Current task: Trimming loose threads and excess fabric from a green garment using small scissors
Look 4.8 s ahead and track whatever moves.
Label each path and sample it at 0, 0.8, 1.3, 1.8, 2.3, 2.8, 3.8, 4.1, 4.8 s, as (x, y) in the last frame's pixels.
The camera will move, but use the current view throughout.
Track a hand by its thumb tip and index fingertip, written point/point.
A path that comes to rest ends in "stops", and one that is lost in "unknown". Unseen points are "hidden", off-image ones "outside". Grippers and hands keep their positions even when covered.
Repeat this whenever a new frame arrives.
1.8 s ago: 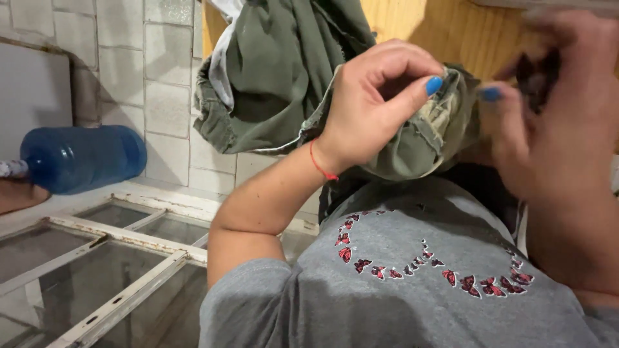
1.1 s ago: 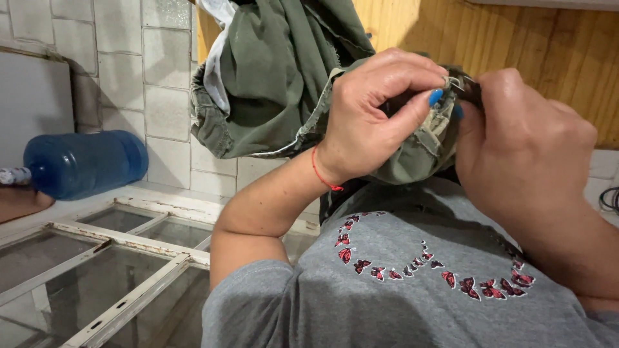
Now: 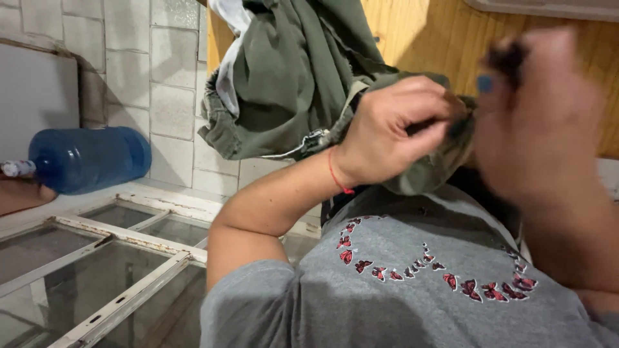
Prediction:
olive green garment: (319, 87) (313, 96) (316, 96) (303, 93) (364, 136) (356, 131) (307, 93) (303, 86) (302, 88)
small dark thread snips: (507, 64) (520, 128) hidden hidden hidden (417, 14) (514, 51) (516, 46) (469, 92)
left hand: (442, 110)/(447, 113) (427, 117)/(430, 116) (447, 118)/(461, 120) (436, 102)/(431, 106) (346, 77)/(356, 77) (370, 91)/(368, 88) (414, 76)/(426, 76) (417, 77)/(425, 71) (413, 76)/(423, 71)
right hand: (496, 72)/(510, 49) (475, 124)/(481, 133) (476, 136)/(481, 148) (462, 152)/(474, 156) (536, 75)/(541, 84) (417, 18)/(426, 0) (454, 65)/(453, 63) (473, 61)/(496, 26) (453, 88)/(466, 91)

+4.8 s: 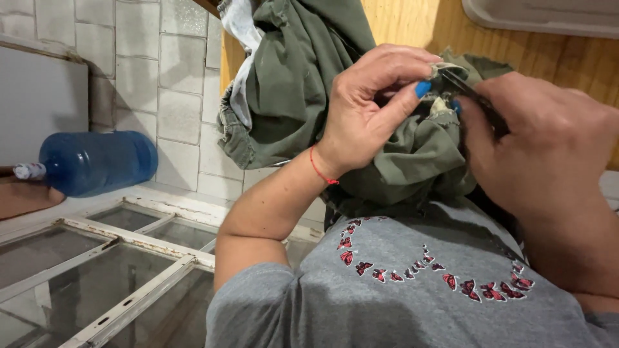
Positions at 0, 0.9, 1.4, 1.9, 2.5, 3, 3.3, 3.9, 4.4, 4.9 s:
olive green garment: (314, 95) (319, 93) (322, 82) (323, 79) (324, 95) (332, 95) (331, 94) (329, 92) (333, 90) (326, 92)
small dark thread snips: (479, 100) (488, 75) (511, 67) (513, 85) (543, 91) (502, 102) (499, 98) (494, 93) (517, 67) (556, 72)
left hand: (424, 84)/(434, 79) (433, 97)/(441, 91) (434, 85)/(448, 84) (479, 94)/(442, 93) (471, 86)/(458, 91) (463, 83)/(462, 88) (460, 84)/(461, 84) (459, 86)/(460, 83) (464, 100)/(468, 99) (450, 84)/(449, 88)
right hand: (463, 95)/(475, 99) (468, 77)/(484, 78) (460, 75)/(461, 68) (472, 87)/(467, 86) (497, 81)/(502, 79) (492, 112)/(511, 103) (484, 108)/(507, 109) (478, 104)/(512, 112) (496, 74)/(517, 68) (514, 83)/(532, 88)

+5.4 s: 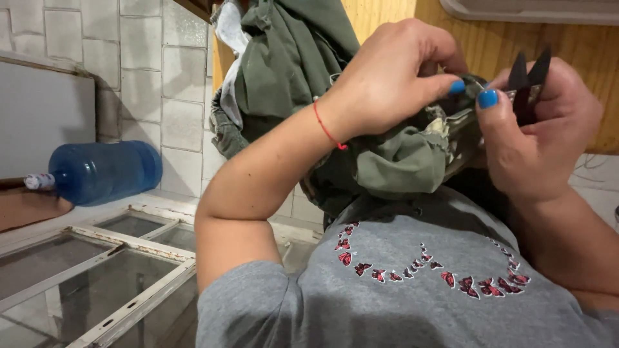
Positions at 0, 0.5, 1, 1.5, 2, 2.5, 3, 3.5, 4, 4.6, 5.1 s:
olive green garment: (305, 87) (318, 92) stops
small dark thread snips: (525, 89) (514, 74) (534, 49) (493, 107) (494, 104) (492, 102) (507, 97) (523, 81) (527, 108) (520, 123) (589, 95)
left hand: (452, 83)/(456, 79) (455, 82)/(455, 81) (448, 86)/(447, 89) (453, 88)/(453, 91) (452, 91)/(455, 90) (451, 90)/(454, 89) (447, 78)/(443, 94) (452, 79)/(433, 98) (446, 83)/(434, 96) (458, 89)/(453, 92) (463, 90)/(460, 97)
right hand: (492, 87)/(497, 88) (487, 73)/(507, 93) (514, 63)/(530, 34) (481, 113)/(504, 116) (485, 109)/(508, 117) (479, 108)/(503, 111) (489, 100)/(511, 90) (469, 97)/(489, 97) (477, 104)/(503, 113) (488, 134)/(492, 119) (533, 92)/(544, 90)

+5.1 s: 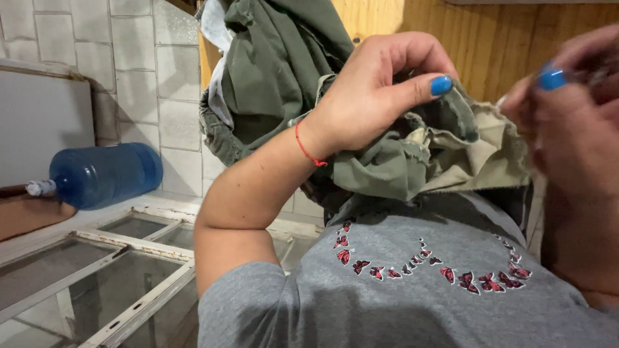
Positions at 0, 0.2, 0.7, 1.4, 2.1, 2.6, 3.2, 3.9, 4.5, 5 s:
small dark thread snips: (585, 79) (516, 97) (511, 42) (500, 85) (512, 94) (514, 72) (478, 102) (473, 98) (472, 99) (470, 95)
left hand: (452, 80)/(450, 87) (453, 79)/(449, 84) (454, 97)/(453, 102) (448, 90)/(442, 98) (455, 91)/(445, 104) (445, 85)/(444, 93) (442, 95)/(445, 94) (440, 93)/(447, 93) (439, 91)/(445, 89) (440, 93)/(444, 88)
right hand: (526, 78)/(538, 75) (483, 114)/(492, 98) (468, 66)/(483, 58) (460, 99)/(466, 88) (463, 94)/(474, 92) (480, 81)/(461, 83) (475, 116)/(494, 114) (474, 112)/(493, 113) (473, 111)/(489, 109) (468, 107)/(486, 106)

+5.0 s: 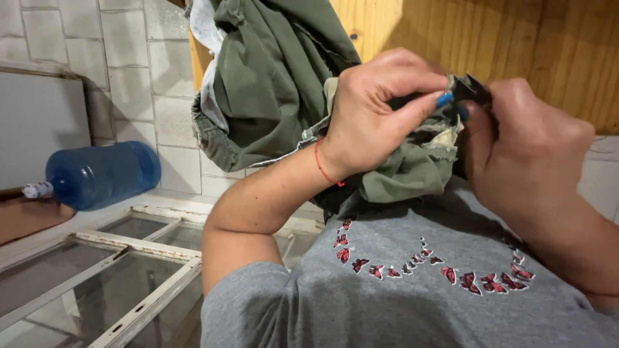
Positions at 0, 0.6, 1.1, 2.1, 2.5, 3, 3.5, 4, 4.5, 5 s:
small dark thread snips: (474, 92) (527, 76) (522, 68) (481, 103) (486, 95) (488, 96) (482, 91) (478, 89) (484, 90) (489, 94)
right hand: (472, 104)/(491, 104) (485, 75)/(508, 61) (476, 82)/(485, 89) (482, 115)/(498, 107) (486, 110)/(502, 102) (482, 106)/(501, 101) (481, 102)/(502, 101) (475, 97)/(490, 96) (471, 95)/(492, 92) (464, 97)/(492, 91)

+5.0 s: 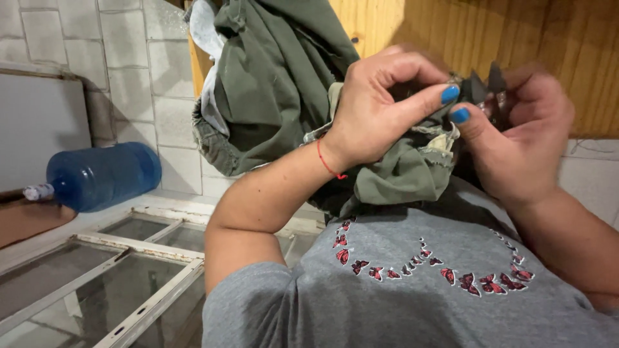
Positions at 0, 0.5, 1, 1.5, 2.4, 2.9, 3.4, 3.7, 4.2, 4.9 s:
olive green garment: (309, 97) (311, 98) (312, 98) (310, 100) (312, 100) (310, 99) (327, 104) (312, 105) (318, 98) (323, 91)
small dark thread snips: (490, 97) (570, 53) (529, 78) (520, 93) (530, 104) (531, 122) (511, 110) (573, 83) (559, 71) (511, 94)
left hand: (453, 91)/(447, 91) (447, 93)/(444, 99) (459, 95)/(454, 93) (464, 93)/(460, 86) (444, 83)/(444, 82) (459, 93)/(463, 93) (500, 229)/(499, 132) (438, 115)/(433, 117) (476, 104)/(471, 102) (459, 99)/(464, 95)
right hand: (465, 100)/(493, 93) (529, 65)/(520, 79) (481, 91)/(488, 88) (480, 91)/(487, 91) (496, 111)/(501, 105) (499, 112)/(508, 87) (478, 109)/(493, 99) (494, 104)/(538, 61) (499, 85)/(519, 64) (491, 98)/(534, 110)

